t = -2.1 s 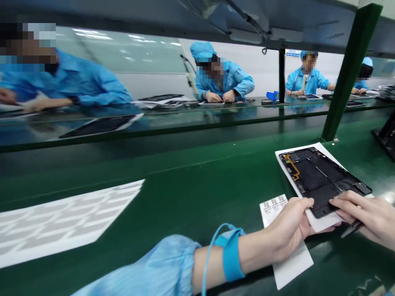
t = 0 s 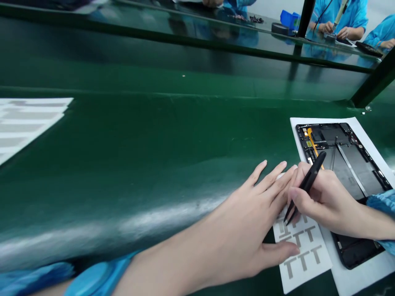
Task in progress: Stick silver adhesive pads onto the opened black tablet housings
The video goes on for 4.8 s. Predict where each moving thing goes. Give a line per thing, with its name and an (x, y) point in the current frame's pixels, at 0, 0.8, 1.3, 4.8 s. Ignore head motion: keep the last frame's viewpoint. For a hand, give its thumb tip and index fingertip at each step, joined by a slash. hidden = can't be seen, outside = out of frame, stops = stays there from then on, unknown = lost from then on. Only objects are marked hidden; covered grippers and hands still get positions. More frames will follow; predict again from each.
black tweezers: (305, 187) (303, 187) (301, 185) outside
small white sheet of silver adhesive pads: (299, 240) (298, 240) (299, 240) (299, 213)
left hand: (298, 250)/(306, 179) (298, 251)/(306, 187) (294, 248)/(302, 184) unknown
right hand: (288, 193)/(298, 208) (287, 192)/(299, 208) (283, 193)/(297, 207) (386, 238)/(392, 266)

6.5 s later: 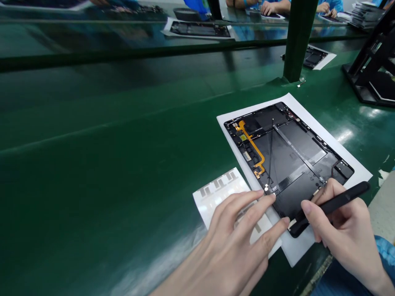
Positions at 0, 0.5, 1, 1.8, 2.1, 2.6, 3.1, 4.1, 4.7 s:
black tweezers: (331, 205) (331, 205) (346, 225) (344, 225) (347, 226) (343, 221) (333, 196) (325, 203) (331, 190)
left hand: (259, 237)/(288, 225) (260, 238)/(288, 224) (262, 242)/(289, 226) (261, 241)/(289, 225) (259, 242)/(289, 227) (260, 244)/(290, 227) (263, 252)/(286, 239) (269, 263)/(286, 240) (265, 243)/(290, 226)
right hand: (302, 200)/(314, 225) (303, 202)/(315, 227) (305, 218)/(317, 239) (303, 221)/(313, 235) (307, 222)/(316, 239) (303, 225)/(311, 238) (307, 211)/(312, 214) (295, 219)/(307, 219) (305, 196)/(313, 205)

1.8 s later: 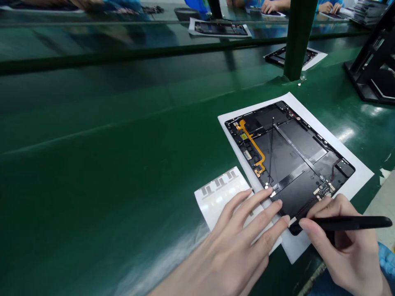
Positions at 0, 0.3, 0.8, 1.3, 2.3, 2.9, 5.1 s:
black tablet housing on white liner: (289, 163) (289, 163) (289, 163) (289, 163) (289, 163) (289, 163) (14, 75)
black tweezers: (343, 224) (346, 224) (342, 220) (332, 195) (324, 202) (331, 189) (321, 183)
left hand: (262, 239)/(289, 223) (259, 239)/(289, 225) (260, 241)/(290, 226) (263, 250)/(286, 237) (269, 260)/(286, 238) (265, 241)/(290, 224) (117, 102)/(108, 93)
right hand: (303, 219)/(312, 234) (306, 220)/(315, 237) (303, 223)/(311, 236) (306, 210)/(312, 212) (294, 217)/(307, 217) (304, 195)/(312, 204) (305, 182)/(302, 200)

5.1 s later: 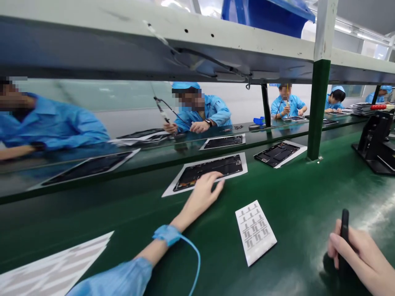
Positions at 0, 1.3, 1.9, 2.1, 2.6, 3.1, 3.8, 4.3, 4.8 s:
black tablet housing on white liner: (209, 172) (182, 182) (182, 182) (182, 182) (182, 182) (182, 182) hidden hidden hidden
black tablet housing on white liner: (278, 154) (276, 153) (270, 161) (283, 186) (315, 221) stops
black tweezers: (344, 238) hidden (272, 158) (314, 194) (370, 254) (309, 226) (284, 213) (287, 214) (286, 227)
small white sheet of silver adhesive pads: (256, 232) (261, 239) (263, 236) (262, 236) (262, 243) (276, 293) (247, 287) outside outside
left hand: (226, 179)/(223, 175) (253, 231)/(265, 222) (256, 226)/(267, 211) (255, 226)/(267, 217) (259, 235)/(265, 219) outside/(284, 241) outside (276, 279)/(270, 244) outside/(281, 243)
right hand: (329, 233)/(332, 259) (256, 166)/(257, 162) (281, 165)/(282, 163) (321, 195)/(314, 197) (368, 256)/(361, 259) (292, 219)/(304, 254) (269, 217)/(284, 224) (275, 225)/(283, 229) (273, 238)/(281, 246)

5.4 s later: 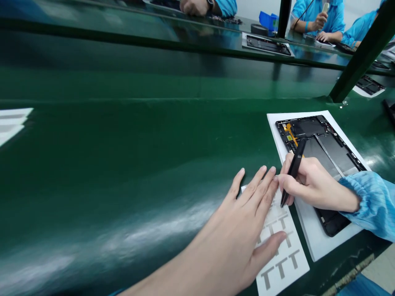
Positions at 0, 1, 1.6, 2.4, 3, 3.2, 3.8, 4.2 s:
black tweezers: (294, 171) (379, 216) (385, 233) (384, 231) (385, 233) (386, 234) (376, 225) (378, 229)
small white sheet of silver adhesive pads: (276, 243) (269, 207) stops
left hand: (285, 232)/(281, 182) (325, 244)/(324, 236) (322, 249)/(325, 246) (323, 243)/(323, 239) (321, 246)/(326, 238) (321, 242)/(324, 233) (318, 246)/(322, 236) (318, 245)/(318, 238)
right hand: (280, 178)/(288, 186) (353, 205)/(356, 224) (350, 215)/(360, 238) (351, 214)/(361, 239) (352, 214)/(364, 242) (350, 217)/(360, 240) (342, 214)/(349, 233) (340, 214)/(349, 236)

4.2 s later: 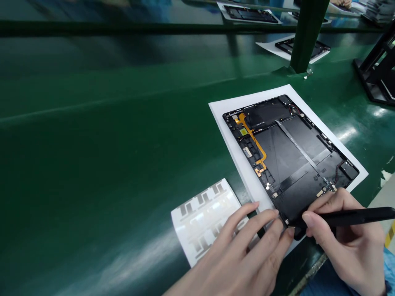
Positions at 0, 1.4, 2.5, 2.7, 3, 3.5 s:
black tweezers: (344, 218) (347, 220) (339, 207) (337, 212) (350, 196) (348, 196)
left hand: (283, 252)/(290, 235) (268, 247)/(290, 229) (262, 257)/(285, 246) (275, 256)/(284, 245) (269, 253)/(292, 234) (292, 257)/(295, 239)
right hand: (303, 211)/(314, 234) (308, 222)/(315, 238) (309, 221)/(316, 224) (304, 224)/(312, 224) (322, 205)/(325, 210) (323, 200)/(322, 209)

